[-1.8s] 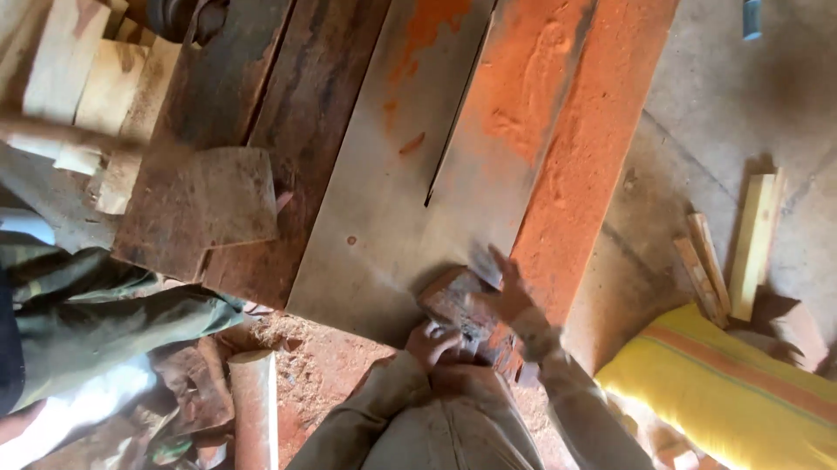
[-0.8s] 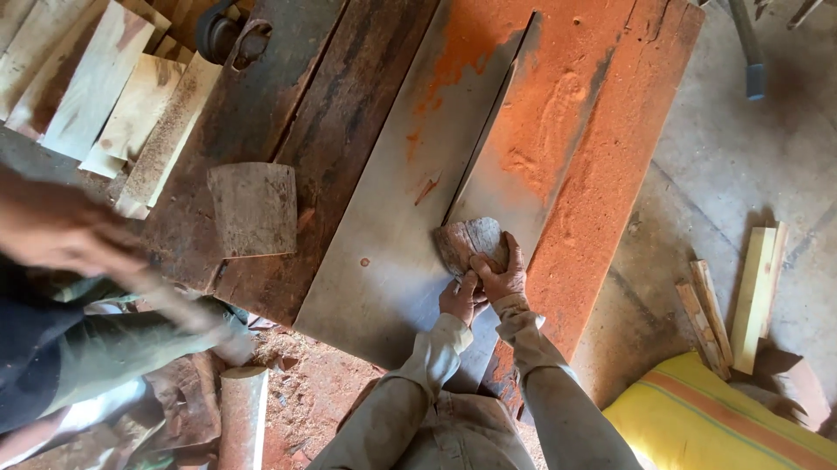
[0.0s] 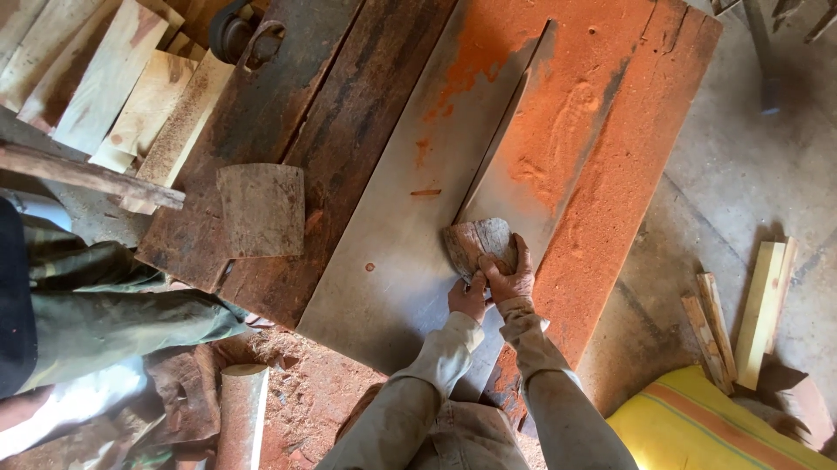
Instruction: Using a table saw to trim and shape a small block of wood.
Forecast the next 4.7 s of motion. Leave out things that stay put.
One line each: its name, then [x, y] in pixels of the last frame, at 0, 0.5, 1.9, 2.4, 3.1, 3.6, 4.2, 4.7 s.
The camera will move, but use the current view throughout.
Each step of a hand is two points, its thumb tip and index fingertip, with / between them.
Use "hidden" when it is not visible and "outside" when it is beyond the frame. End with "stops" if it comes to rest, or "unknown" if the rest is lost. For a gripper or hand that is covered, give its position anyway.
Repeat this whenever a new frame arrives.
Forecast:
small trimmed wood block: [479, 245] [480, 242] [487, 229] [496, 226] [496, 359] outside outside outside
left hand: [482, 270]/[481, 275] [482, 264]/[484, 270] [483, 254]/[475, 256] [491, 248]/[480, 249] [468, 398]/[479, 363] outside outside outside
right hand: [479, 257]/[514, 234] [480, 250]/[515, 229] [485, 237]/[520, 219] [494, 233]/[526, 220] [514, 367]/[532, 360] outside outside outside

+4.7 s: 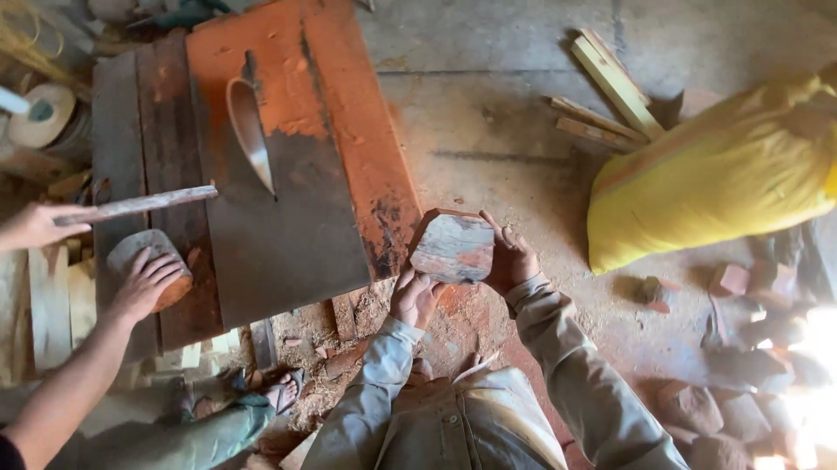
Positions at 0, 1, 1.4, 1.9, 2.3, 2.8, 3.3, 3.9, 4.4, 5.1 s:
small trimmed wood block: [452, 247] [316, 235] [318, 220] [307, 196] [306, 190] [304, 186] [301, 183] [300, 177] [297, 172] [297, 170]
left hand: [429, 277]/[418, 245] [330, 241]/[339, 266] [334, 225]/[343, 245] [322, 194]/[334, 220] [321, 192]/[337, 218] [325, 188]/[338, 205] [324, 188]/[334, 200] [320, 176]/[334, 189] [317, 170]/[330, 182] [317, 172]/[327, 184]
right hand: [458, 263]/[474, 210] [319, 256]/[300, 197] [329, 233]/[312, 186] [321, 202]/[301, 164] [315, 194]/[295, 156] [314, 188]/[293, 151] [310, 185]/[290, 148] [309, 179]/[290, 143] [307, 174]/[289, 139] [306, 173]/[289, 138]

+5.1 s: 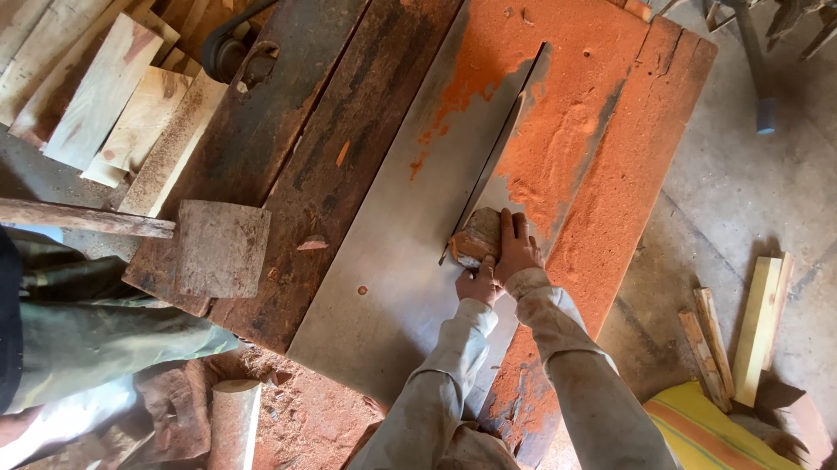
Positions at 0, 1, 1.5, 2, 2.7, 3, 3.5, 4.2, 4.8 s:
small trimmed wood block: [477, 238] [480, 315] [461, 449] outside hidden hidden hidden hidden hidden
larger bark-covered log piece: [222, 249] [222, 249] [222, 249] [222, 249] [222, 249] [222, 249] [247, 292] [433, 379] [457, 333]
left hand: [492, 256]/[487, 267] [497, 353]/[484, 364] [445, 469]/[447, 419] [446, 448]/[472, 438] [241, 290]/[257, 269] [114, 287]/[159, 270] [281, 320]/[202, 287] [425, 444]/[398, 393] [456, 389]/[422, 349]
right hand: [489, 264]/[505, 209] [495, 341]/[510, 287] outside/[505, 420] outside unknown

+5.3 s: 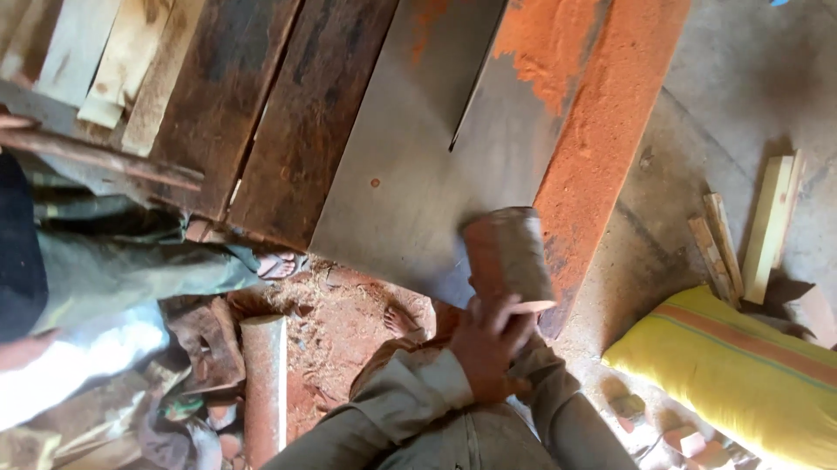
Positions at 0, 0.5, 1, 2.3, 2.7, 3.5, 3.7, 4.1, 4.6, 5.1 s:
larger bark-covered log piece: [507, 258] [515, 261] [516, 262] [467, 236] [476, 224] [484, 216] [486, 198] [485, 195] [490, 190] [490, 184]
left hand: [528, 390]/[535, 318] [519, 356]/[504, 358] [502, 349]/[486, 341] [453, 284]/[428, 260] [467, 268]/[434, 242] [462, 246]/[439, 244] [466, 229]/[441, 230] [473, 234]/[433, 230] [494, 231]/[467, 226] [503, 219]/[466, 215]
right hand: [510, 266]/[476, 268] [516, 281]/[471, 271] [514, 275]/[480, 265] [481, 258]/[505, 247] [479, 240]/[508, 232] [477, 225]/[507, 231] [487, 203]/[518, 208] [485, 197]/[516, 195] [487, 188]/[522, 174] [485, 181]/[520, 165]

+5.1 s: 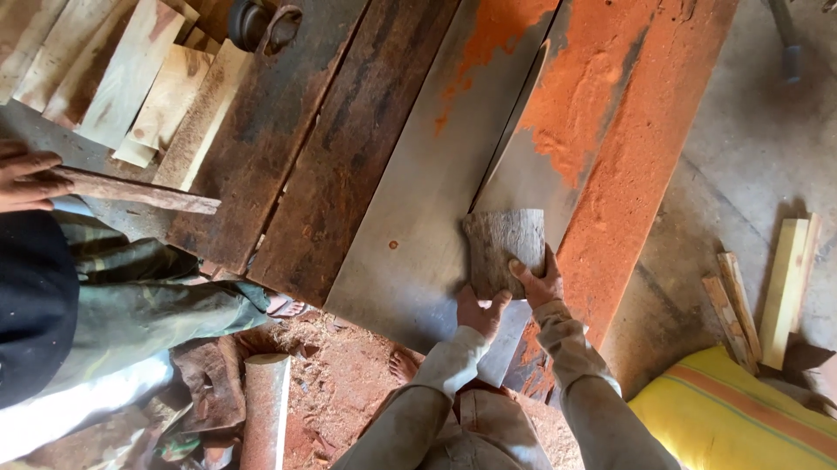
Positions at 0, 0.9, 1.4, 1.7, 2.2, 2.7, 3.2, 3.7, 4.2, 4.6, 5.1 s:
larger bark-covered log piece: [505, 252] [505, 239] [506, 235] [511, 231] [512, 223] [515, 218] [517, 208] [512, 258] [505, 256] [501, 240] [502, 229]
left hand: [517, 290]/[479, 279] [518, 281]/[476, 266] [523, 277]/[483, 261] [521, 274]/[483, 258] [524, 266]/[485, 249] [527, 257]/[486, 241] [528, 250]/[488, 235] [507, 294]/[476, 282] [499, 290]/[471, 286] [499, 272]/[473, 272] [498, 264]/[475, 264]
right hand: [501, 254]/[535, 236] [510, 245]/[539, 220] [514, 241]/[542, 220] [517, 235]/[545, 217] [518, 227]/[546, 211] [520, 221]/[548, 207] [520, 211]/[548, 199] [517, 262]/[547, 256] [507, 261]/[535, 264] [504, 242]/[532, 246] [503, 228]/[530, 233]

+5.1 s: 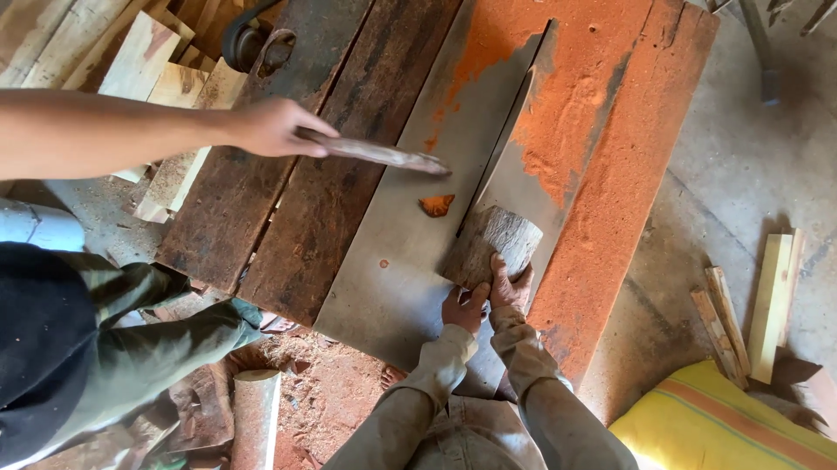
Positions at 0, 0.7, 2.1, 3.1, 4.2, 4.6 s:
larger bark-covered log piece: [493, 248] [495, 240] [508, 214] [517, 201] [487, 278] [489, 256]
left hand: [489, 283]/[467, 282] [495, 271]/[473, 271] [502, 248]/[478, 250] [506, 239]/[487, 246] [491, 293]/[472, 312] [499, 270]/[483, 288]
right hand: [493, 248]/[520, 251] [498, 239]/[525, 245] [510, 208]/[536, 217] [523, 205]/[549, 214] [507, 322]/[515, 247] [519, 295]/[514, 220]

